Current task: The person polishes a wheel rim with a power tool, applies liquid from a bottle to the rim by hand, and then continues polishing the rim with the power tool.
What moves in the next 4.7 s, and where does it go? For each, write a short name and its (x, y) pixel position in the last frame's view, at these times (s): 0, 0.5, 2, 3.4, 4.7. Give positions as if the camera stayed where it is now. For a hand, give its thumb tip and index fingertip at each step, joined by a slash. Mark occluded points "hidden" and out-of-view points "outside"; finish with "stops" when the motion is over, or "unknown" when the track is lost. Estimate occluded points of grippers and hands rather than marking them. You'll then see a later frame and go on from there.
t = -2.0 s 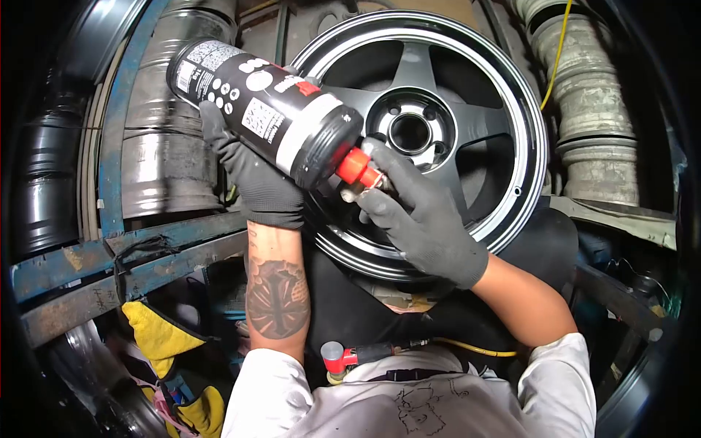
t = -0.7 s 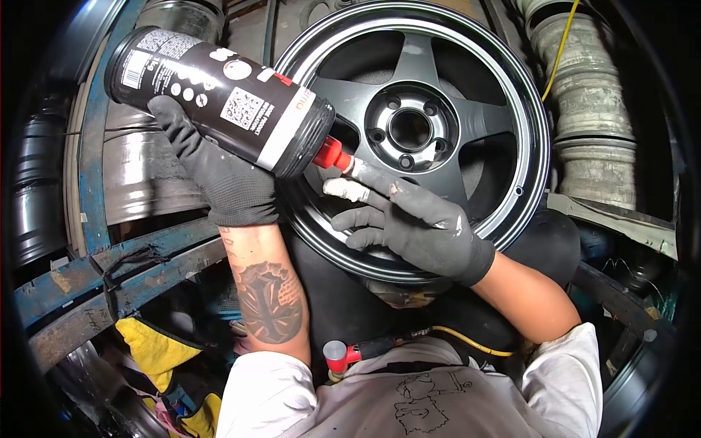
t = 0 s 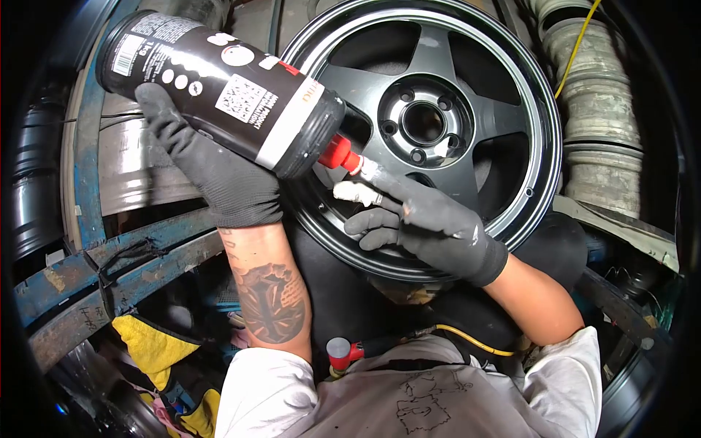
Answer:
black polish bottle with red cap: (225, 95) (215, 109) (231, 111) (218, 97) (235, 148)
left hand: (143, 113)/(194, 64) (142, 112)/(186, 60) (143, 106)/(235, 45) (129, 119)/(191, 51) (214, 138)/(230, 141)
right hand: (406, 201)/(354, 174) (378, 255)/(350, 222) (380, 240)/(351, 227) (399, 240)/(346, 183) (381, 250)/(353, 226)

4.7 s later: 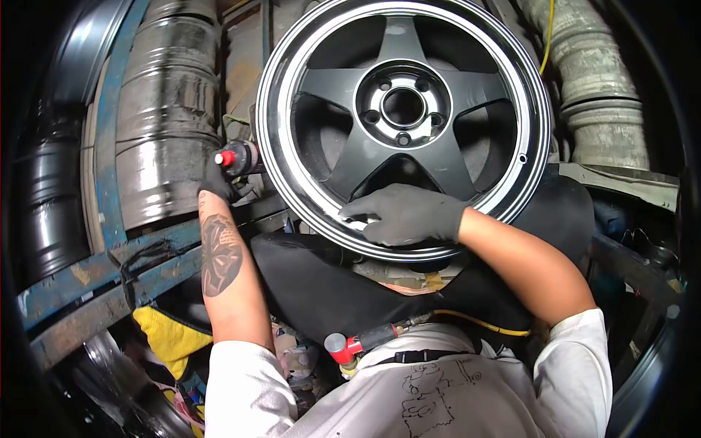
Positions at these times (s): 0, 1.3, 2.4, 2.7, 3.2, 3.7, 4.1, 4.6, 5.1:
left hand: (221, 151)/(237, 152) (282, 74)/(283, 68) (277, 70)/(278, 64) (288, 67)/(291, 62) (295, 66)/(299, 63) (295, 69)/(299, 65) (298, 71)/(302, 66) (304, 71)/(304, 63) (217, 181)/(217, 162)
right hand: (370, 230)/(345, 211) (390, 244)/(376, 232) (385, 239)/(352, 217) (384, 238)/(344, 214) (379, 243)/(333, 217) (390, 252)/(363, 230) (380, 232)/(351, 219) (364, 219)/(332, 206) (374, 228)/(325, 212)

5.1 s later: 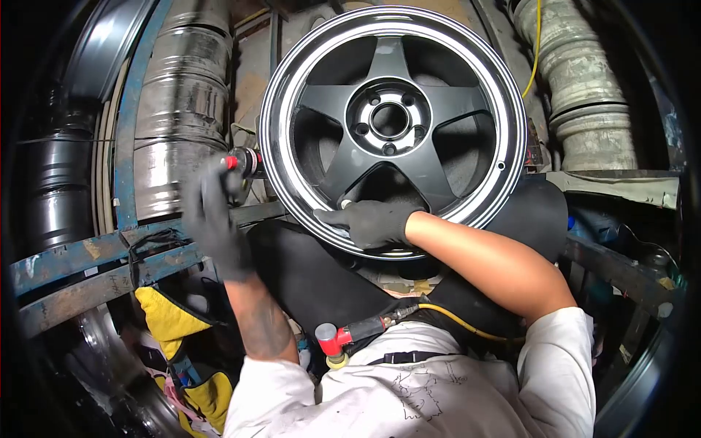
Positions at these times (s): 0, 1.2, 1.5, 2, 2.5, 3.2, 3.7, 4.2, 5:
red and black pneumatic polisher: (353, 333) (359, 340) (361, 333) (339, 312) (373, 156) (351, 201) (349, 212) (348, 211) (357, 217)
left hand: (222, 174)/(223, 159) (329, 328)/(332, 319) (330, 319)/(336, 310) (310, 287)/(307, 275) (338, 160)/(324, 147) (349, 201)/(379, 202) (348, 210)/(386, 203) (343, 210)/(374, 200) (358, 214)/(393, 211)
right hand: (359, 229)/(316, 213) (325, 294)/(296, 282) (315, 298)/(308, 287) (324, 293)/(322, 254) (339, 175)/(349, 179) (329, 214)/(339, 220) (323, 236)/(331, 228) (330, 236)/(335, 223) (336, 242)/(335, 230)

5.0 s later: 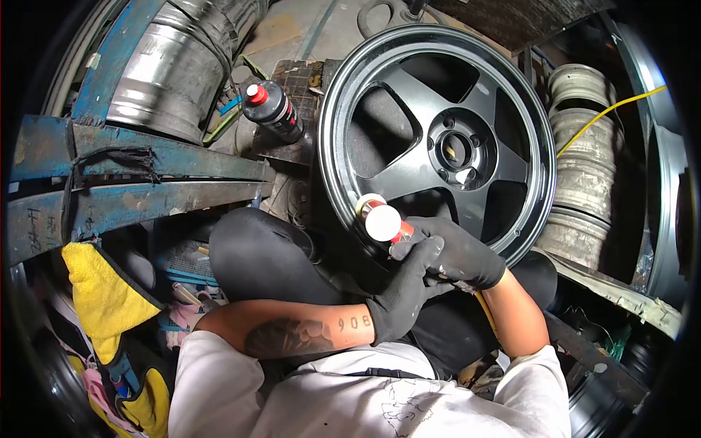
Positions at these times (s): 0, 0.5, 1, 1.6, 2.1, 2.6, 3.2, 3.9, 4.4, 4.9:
red and black pneumatic polisher: (407, 233) (412, 244) (407, 245) (405, 228) (419, 229) (441, 254) (432, 246) (438, 255) (425, 256) (425, 257)
left hand: (437, 239)/(447, 242) (440, 258)/(448, 255) (436, 258)/(444, 253) (425, 242)/(439, 244) (445, 242)/(451, 247) (472, 275)/(474, 285) (462, 257)/(465, 268) (469, 268)/(472, 274) (450, 274)/(452, 277) (453, 268)/(459, 271)
right hand: (399, 259)/(388, 241) (412, 270)/(399, 251) (407, 270)/(398, 243) (395, 246)/(400, 228) (400, 248)/(403, 227) (433, 278)/(429, 251) (422, 266)/(420, 250) (431, 282)/(426, 251) (418, 276)/(408, 258) (424, 282)/(409, 254)

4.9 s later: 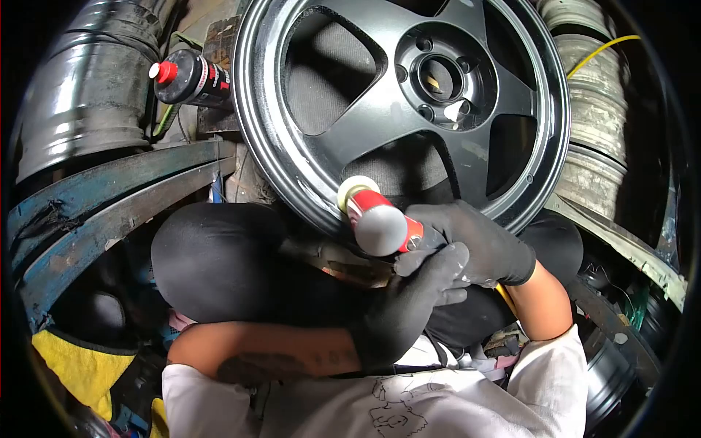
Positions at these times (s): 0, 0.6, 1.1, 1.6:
red and black pneumatic polisher: (414, 235) (403, 240) (347, 207) (401, 247)
left hand: (455, 249)/(463, 246) (446, 255)/(459, 236) (369, 221)/(373, 190) (427, 263)/(432, 254)
right hand: (415, 275)/(390, 234) (412, 286)/(400, 235) (358, 243)/(351, 203) (416, 273)/(400, 245)

